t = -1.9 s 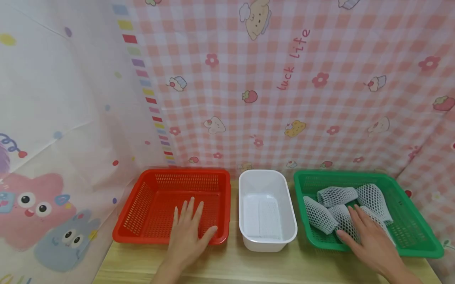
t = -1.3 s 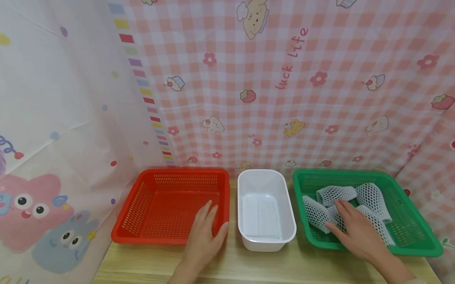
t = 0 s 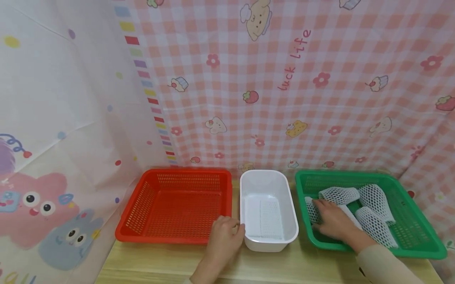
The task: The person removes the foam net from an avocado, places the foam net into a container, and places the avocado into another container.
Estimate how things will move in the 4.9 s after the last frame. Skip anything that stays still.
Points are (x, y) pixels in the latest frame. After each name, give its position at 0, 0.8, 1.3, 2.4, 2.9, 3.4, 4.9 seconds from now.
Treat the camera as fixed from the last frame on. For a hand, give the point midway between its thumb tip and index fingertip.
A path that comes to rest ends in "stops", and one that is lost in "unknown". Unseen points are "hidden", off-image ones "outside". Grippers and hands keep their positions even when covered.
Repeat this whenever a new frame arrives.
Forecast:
white foam net: (312, 210) (312, 208) (315, 203) (324, 204) (323, 214) (315, 229) (285, 265)
dark avocado: (314, 213) (314, 211) (317, 205) (327, 208) (327, 217) (319, 235) (290, 270)
left hand: (241, 221) (241, 221) (241, 221) (242, 221) (242, 221) (241, 222) (241, 249)
right hand: (308, 210) (309, 207) (311, 201) (318, 201) (316, 211) (308, 226) (278, 261)

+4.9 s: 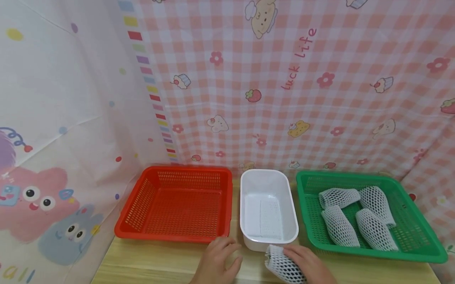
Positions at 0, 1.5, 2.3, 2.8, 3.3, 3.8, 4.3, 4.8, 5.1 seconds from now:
white foam net: (284, 265) (272, 275) (276, 276) (279, 275) stops
dark avocado: (289, 270) (276, 277) (279, 278) (278, 278) (274, 278) (271, 277) stops
left hand: (240, 248) (249, 266) (254, 270) (260, 267) (264, 271) (265, 273) (267, 271) (270, 272) (272, 273)
right hand: (277, 261) (268, 268) (280, 271) (281, 272) (283, 272) stops

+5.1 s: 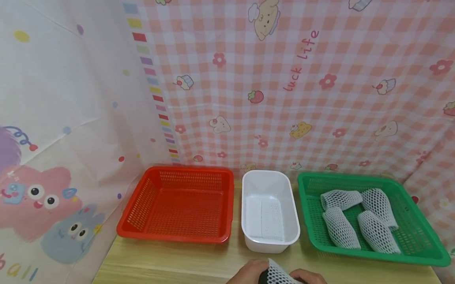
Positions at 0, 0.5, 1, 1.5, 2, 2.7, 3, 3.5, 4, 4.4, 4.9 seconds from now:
white foam net: (280, 275) (282, 275) (287, 276) (293, 273) (301, 261) (295, 227) (289, 216) (280, 207) (272, 199) (264, 198) (256, 208)
dark avocado: (269, 278) (267, 278) (263, 276) (255, 271) (239, 253) (212, 219) (210, 214) (209, 211) (210, 212) stops
left hand: (273, 274) (268, 273) (267, 271) (258, 264) (242, 249) (217, 214) (214, 209) (212, 207) (212, 210) (212, 213) (212, 213)
right hand: (284, 276) (287, 276) (291, 276) (299, 271) (305, 256) (298, 225) (293, 214) (283, 203) (276, 196) (269, 196) (259, 202)

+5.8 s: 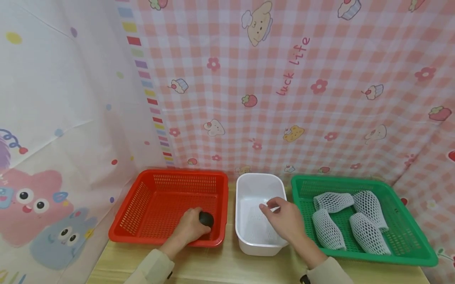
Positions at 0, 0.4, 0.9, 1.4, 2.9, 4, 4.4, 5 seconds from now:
dark avocado: (205, 219) (205, 220) (204, 221) (204, 222) (199, 229) stops
white foam net: (328, 230) (328, 230) (328, 230) (322, 222) (325, 219) (326, 213) (323, 216) (313, 231)
dark avocado: (330, 234) (330, 234) (330, 234) (323, 225) (327, 222) (331, 219) (328, 223) (319, 238)
left hand: (206, 217) (206, 217) (205, 218) (204, 218) (199, 217) (198, 209) (202, 210) (210, 220)
right hand: (261, 203) (285, 199) (309, 207) (316, 214) (322, 218) (324, 214) (320, 217) (310, 228)

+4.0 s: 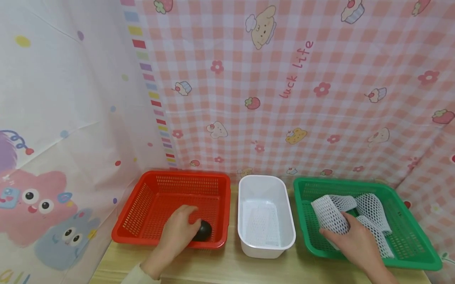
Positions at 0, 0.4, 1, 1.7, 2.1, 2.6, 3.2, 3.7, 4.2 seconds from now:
white foam net: (330, 216) (327, 219) (318, 234) (299, 256) (289, 265) (277, 273) (269, 274) (269, 275) (272, 276)
dark avocado: (335, 222) (332, 226) (324, 241) (306, 261) (296, 269) (283, 275) (275, 276) stops
left hand: (201, 211) (204, 212) (213, 222) (221, 238) (229, 249) (239, 262) (246, 268) (248, 267) (252, 268)
right hand: (326, 217) (322, 219) (313, 231) (294, 251) (287, 259) (278, 267) (267, 270) (269, 268) (276, 272)

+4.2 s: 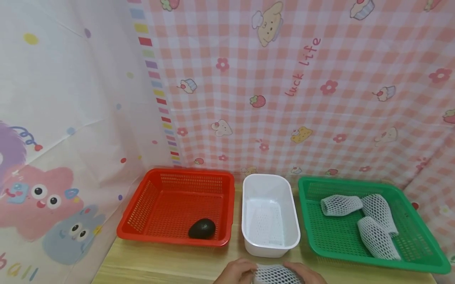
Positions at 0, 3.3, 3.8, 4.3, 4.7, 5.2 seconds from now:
white foam net: (277, 275) hidden hidden (294, 266) (299, 251) (296, 230)
dark avocado: (280, 277) (244, 271) (235, 268) (219, 251) (204, 237) (190, 223)
left hand: (255, 267) (249, 266) (240, 262) (224, 246) (210, 232) (195, 218)

